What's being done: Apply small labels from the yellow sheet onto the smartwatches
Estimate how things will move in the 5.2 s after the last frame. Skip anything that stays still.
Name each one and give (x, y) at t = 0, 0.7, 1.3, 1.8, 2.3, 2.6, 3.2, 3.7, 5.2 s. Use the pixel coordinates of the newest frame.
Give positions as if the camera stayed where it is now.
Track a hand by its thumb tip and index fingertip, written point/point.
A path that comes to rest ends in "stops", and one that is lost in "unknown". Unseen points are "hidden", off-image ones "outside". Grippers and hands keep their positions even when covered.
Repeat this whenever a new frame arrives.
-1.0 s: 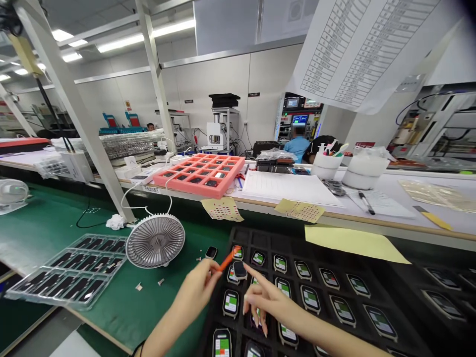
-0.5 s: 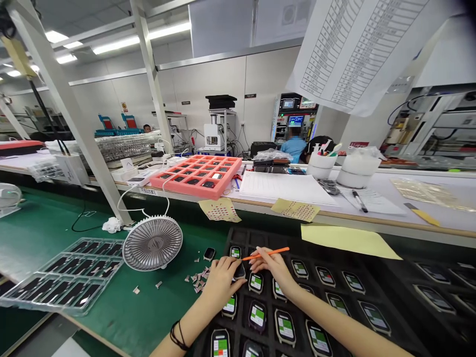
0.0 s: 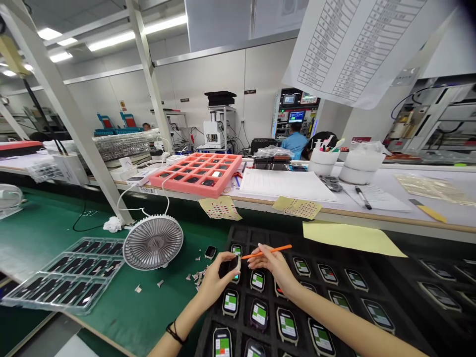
orange stick tool: (266, 252) (269, 250) (276, 251) (280, 251) (285, 250) (280, 252) (278, 251) (293, 270) (340, 263)
smartwatch with dark screen: (234, 265) (233, 267) (236, 266) (241, 266) (242, 272) stops
smartwatch with dark screen: (210, 252) (210, 252) (210, 252) (210, 252) (210, 252) (211, 252) (208, 248) (242, 276) hidden
left hand: (238, 268)/(234, 257) (237, 274)/(229, 259) (242, 276)/(232, 257) (245, 274)/(236, 256) (237, 259)/(236, 251) (202, 258)/(216, 248) (213, 248)/(216, 235) (251, 278)/(245, 245) (273, 265)/(276, 265)
right hand: (259, 244)/(252, 254) (260, 246)/(252, 256) (265, 245)/(260, 258) (269, 245)/(264, 257) (274, 243)/(265, 252) (270, 245)/(260, 255) (269, 244)/(259, 255) (277, 263)/(263, 274) (317, 250)/(300, 245)

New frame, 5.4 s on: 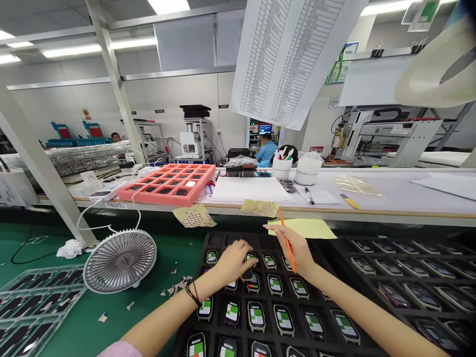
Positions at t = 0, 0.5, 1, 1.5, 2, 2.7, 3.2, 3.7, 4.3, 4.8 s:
orange stick tool: (287, 241) (296, 218) (311, 222) (327, 209) (315, 233) (310, 225) (303, 227) (299, 225) (300, 229) (305, 230)
large yellow label sheet: (303, 228) (302, 227) (294, 217) (297, 222) (296, 219) (299, 210) (299, 209) (301, 210) stops
left hand: (256, 261)/(253, 253) (260, 232)/(264, 226) (281, 220)/(278, 223) (277, 230)/(277, 228) (283, 223)/(289, 224) (283, 217)/(288, 220) (281, 215)/(286, 217) (285, 219)/(288, 219) (286, 218)/(288, 222) (276, 231)/(272, 217)
right hand: (276, 234)/(267, 229) (283, 219)/(288, 218) (298, 227)/(308, 226) (313, 206)/(321, 212) (301, 230)/(312, 232) (299, 222)/(303, 219) (293, 223)/(297, 226) (289, 221)/(295, 226) (290, 221)/(287, 216) (293, 222)/(290, 218)

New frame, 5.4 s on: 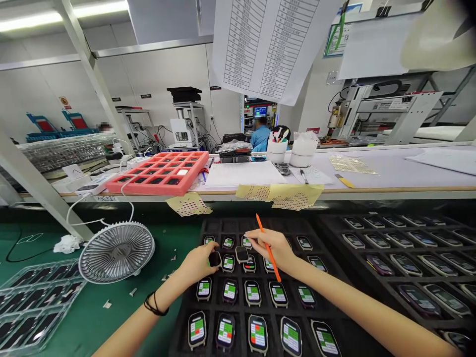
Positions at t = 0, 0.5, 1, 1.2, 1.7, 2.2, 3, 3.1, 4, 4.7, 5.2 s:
orange stick tool: (269, 248) (275, 260) (282, 293) (292, 309) (294, 317) (285, 315) (275, 312) (274, 307) (292, 217) (293, 209) (291, 210)
smartwatch with dark screen: (215, 259) (229, 266) (229, 280) (234, 285) (236, 286) (235, 285) (229, 276) (228, 275) hidden hidden hidden
left hand: (215, 266)/(219, 248) (225, 259)/(239, 262) (234, 257)/(240, 269) (238, 259)/(245, 272) (239, 260)/(247, 271) (237, 257)/(244, 269) (231, 254)/(238, 264) (230, 252)/(237, 263) (240, 248)/(244, 245) (278, 197)/(278, 199) (277, 199)/(270, 206)
right hand: (253, 240)/(255, 243) (245, 253)/(270, 258) (253, 288)/(275, 305) (257, 299)/(251, 298) (263, 318)/(263, 323) (260, 309)/(263, 316) (249, 301)/(258, 307) (248, 300)/(262, 309) (281, 213)/(290, 219) (284, 203)/(282, 196) (284, 202)/(282, 195)

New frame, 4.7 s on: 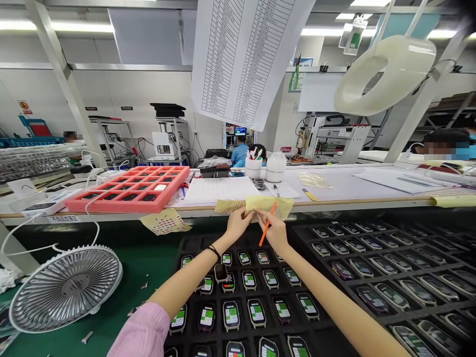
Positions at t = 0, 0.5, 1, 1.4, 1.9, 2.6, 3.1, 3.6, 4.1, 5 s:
orange stick tool: (268, 223) (266, 224) (271, 226) (251, 247) (256, 278) (264, 318) (260, 321) (254, 320) (254, 323) (253, 317)
smartwatch with dark screen: (221, 273) (221, 273) (221, 273) (221, 275) (208, 277) (213, 288) (213, 290) (212, 289) (213, 288) (208, 277)
left hand: (255, 212)/(255, 214) (254, 214)/(248, 222) (232, 260)/(232, 247) (224, 284)/(227, 266) (213, 254)/(220, 268) (221, 259)/(228, 278) (223, 260)/(228, 280) (220, 258)/(225, 279) (221, 259)/(226, 278) (212, 250)/(218, 264)
right hand: (260, 218)/(258, 211) (260, 217)/(258, 210) (260, 219)/(258, 212) (239, 239)/(236, 235) (233, 268)/(252, 277) (232, 306)/(244, 316) (234, 310)/(243, 318) (238, 312)/(235, 312) (238, 315)/(245, 319) (236, 306)/(243, 312)

